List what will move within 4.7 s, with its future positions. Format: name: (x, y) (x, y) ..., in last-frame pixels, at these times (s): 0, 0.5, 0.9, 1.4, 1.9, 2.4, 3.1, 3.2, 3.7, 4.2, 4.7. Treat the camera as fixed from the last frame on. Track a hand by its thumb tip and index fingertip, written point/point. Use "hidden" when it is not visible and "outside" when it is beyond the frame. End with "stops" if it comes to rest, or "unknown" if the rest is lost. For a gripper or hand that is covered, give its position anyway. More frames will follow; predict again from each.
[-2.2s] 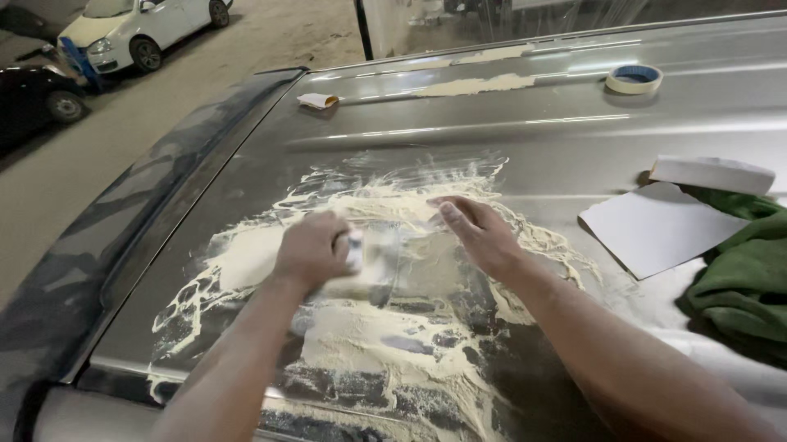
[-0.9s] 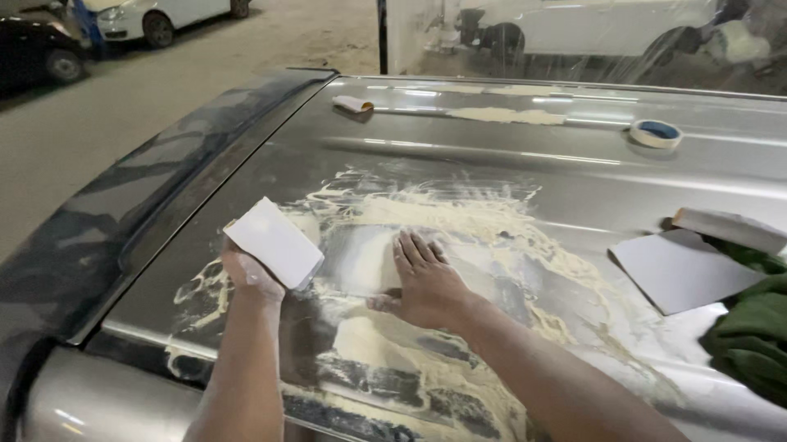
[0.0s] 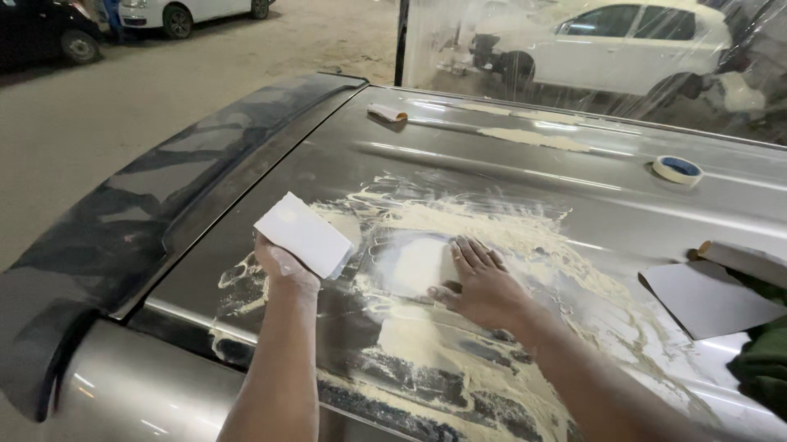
black sanding block wrapped in white sandpaper: (305, 236) (312, 230) (323, 235) (317, 225) (350, 236) (443, 250) (473, 265) (481, 262) (535, 255) (536, 263) (516, 276)
left hand: (265, 212)/(281, 192) (273, 209)/(293, 188) (285, 213)/(307, 194) (281, 207)/(302, 188) (319, 215)/(342, 199) (412, 238)/(424, 238) (431, 254)/(440, 257) (418, 249)/(416, 246) (514, 312)/(483, 263) (465, 308)/(453, 251) (406, 360)/(419, 326)
right hand: (433, 287)/(458, 242) (393, 302)/(420, 248) (395, 361)/(409, 290) (369, 355)/(389, 299) (461, 319)/(483, 284) (460, 268)/(467, 243) (457, 293)/(494, 244) (459, 289)/(492, 248) (543, 238)/(547, 244) (540, 246)/(545, 246) (508, 267)/(521, 246)

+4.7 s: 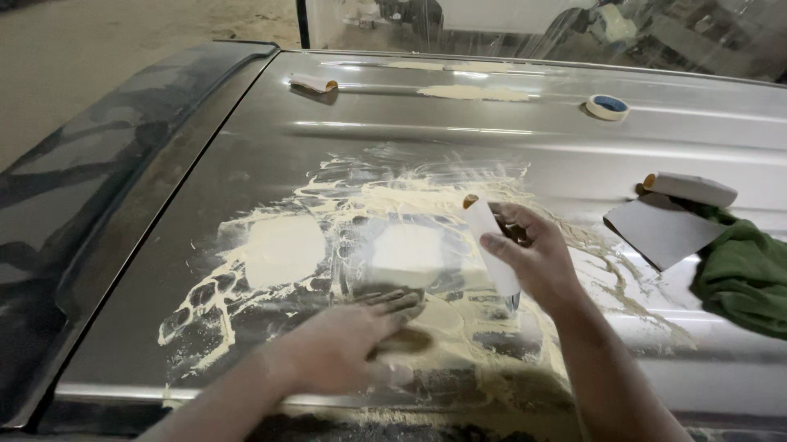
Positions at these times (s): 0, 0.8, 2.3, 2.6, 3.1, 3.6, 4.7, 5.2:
black sanding block wrapped in white sandpaper: (492, 247) (452, 261) (440, 245) (441, 258) (442, 249) (443, 253) (450, 266) (435, 243)
left hand: (402, 363)/(403, 319) (346, 225)/(333, 211) (337, 216)/(334, 208) (344, 219)/(339, 212) (341, 218)/(339, 209) (340, 219)/(344, 211) (344, 226)/(338, 222) (351, 225)/(343, 214)
right hand: (484, 240)/(490, 214) (468, 306)/(467, 225) (431, 268)/(437, 235) (425, 277)/(434, 245) (423, 268)/(427, 242) (423, 267)/(427, 237) (432, 276)/(437, 246) (414, 260)/(418, 233)

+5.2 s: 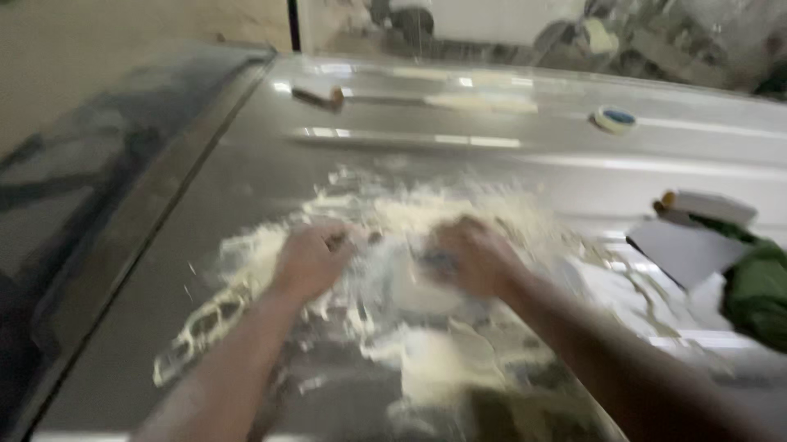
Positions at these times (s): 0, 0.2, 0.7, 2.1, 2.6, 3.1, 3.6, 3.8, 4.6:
black sanding block wrapped in white sandpaper: (443, 260) (432, 272) (430, 312) (422, 260) (429, 273) (445, 297) (450, 289) (442, 257) (537, 271)
left hand: (355, 243)/(345, 230) (348, 247)/(345, 235) (350, 240)/(343, 229) (345, 239)/(336, 231) (347, 242)/(345, 233) (350, 243)/(351, 233) (354, 242)/(353, 234) (367, 249)/(365, 237) (471, 292)/(416, 236)
right hand: (421, 279)/(424, 250) (418, 290)/(423, 267) (410, 326)/(411, 296) (408, 265)/(408, 254) (419, 283)/(417, 275) (432, 303)/(434, 292) (438, 294)/(450, 299) (432, 264)/(443, 267) (558, 235)/(535, 249)

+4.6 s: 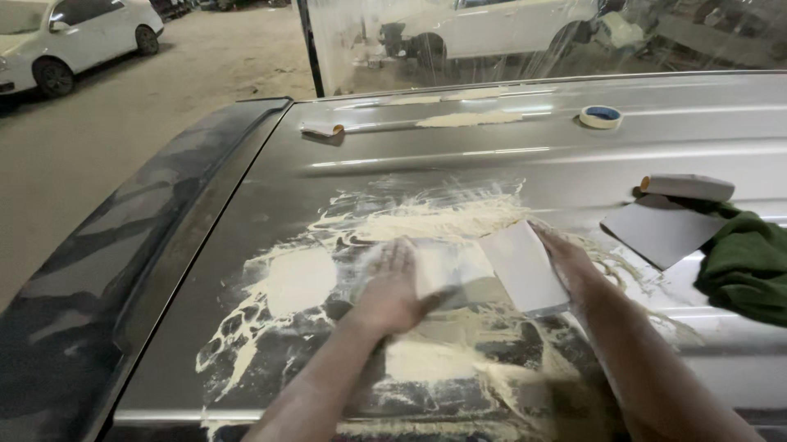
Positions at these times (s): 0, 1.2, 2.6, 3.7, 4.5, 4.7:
black sanding block wrapped in white sandpaper: (525, 266) (517, 260) (515, 257) (478, 263) (441, 259) (468, 259)
left hand: (454, 289)/(407, 245) (452, 293)/(415, 251) (463, 354)/(449, 328) (370, 283)/(335, 249) (339, 277)/(308, 238) (344, 276)/(311, 239)
right hand: (537, 231)/(524, 247) (529, 220)/(513, 231) (527, 216)/(515, 232) (470, 271)/(473, 251) (429, 279)/(429, 250) (457, 279)/(457, 249)

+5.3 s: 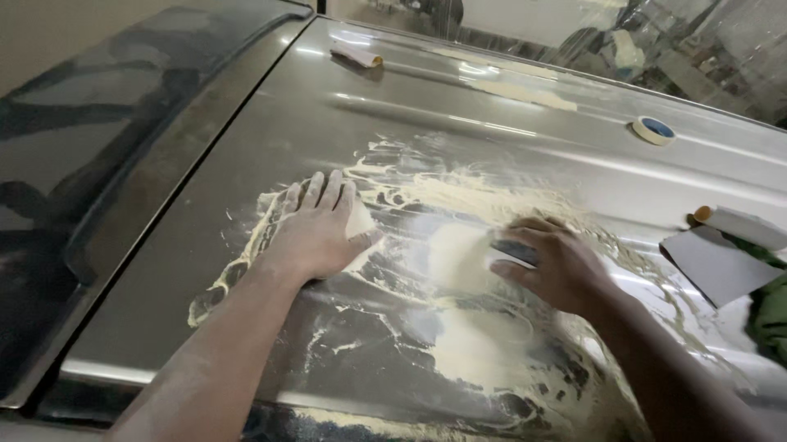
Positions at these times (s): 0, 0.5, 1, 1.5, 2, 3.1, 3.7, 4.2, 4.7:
black sanding block wrapped in white sandpaper: (513, 253) (509, 271) (502, 256) (516, 257) (522, 261) (504, 262) (523, 262) (603, 277) (578, 275)
left hand: (376, 234)/(344, 176) (370, 238)/(339, 180) (370, 236)/(339, 182) (379, 234)/(352, 177) (387, 233)/(358, 179) (393, 231)/(366, 176) (390, 231)/(365, 178) (465, 285)/(425, 222) (513, 331)/(486, 268)
right hand: (493, 272)/(501, 245) (489, 293)/(484, 254) (482, 279)/(478, 248) (495, 279)/(493, 249) (503, 283)/(497, 250) (479, 285)/(483, 249) (500, 279)/(505, 255) (641, 246)/(612, 251) (615, 237)/(584, 242)

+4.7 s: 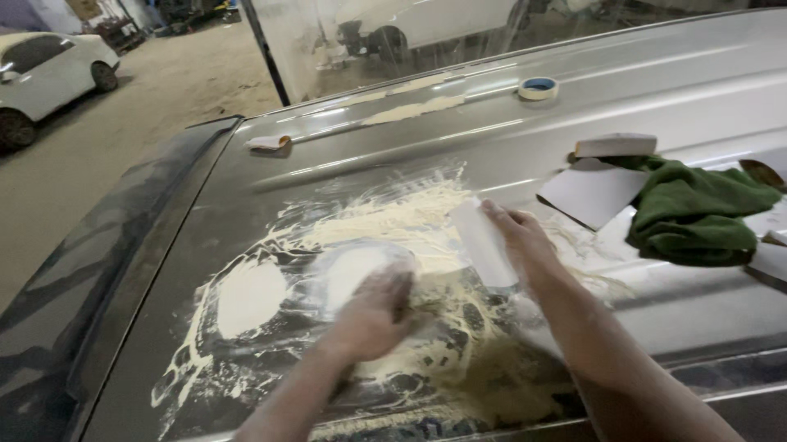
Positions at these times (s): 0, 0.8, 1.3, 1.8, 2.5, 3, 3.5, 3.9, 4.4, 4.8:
black sanding block wrapped in white sandpaper: (484, 246) (469, 250) (423, 256) (365, 265) (328, 265) (340, 265) (330, 261) (358, 263) (351, 259) (367, 274)
left hand: (426, 318)/(404, 272) (394, 278)/(362, 245) (429, 259)/(399, 250) (371, 281)/(338, 266) (341, 262)/(319, 262) (348, 261)/(330, 272) (353, 262)/(335, 269) (365, 255)/(345, 268) (367, 259)/(347, 266) (374, 267)/(352, 270)
right hand: (487, 204)/(487, 214) (467, 213)/(464, 217) (439, 230)/(430, 242) (383, 265)/(383, 246) (439, 217)/(430, 210) (447, 230)/(444, 224) (427, 262)/(440, 230) (426, 258)/(442, 227) (425, 265)/(439, 241) (423, 264)/(435, 239)

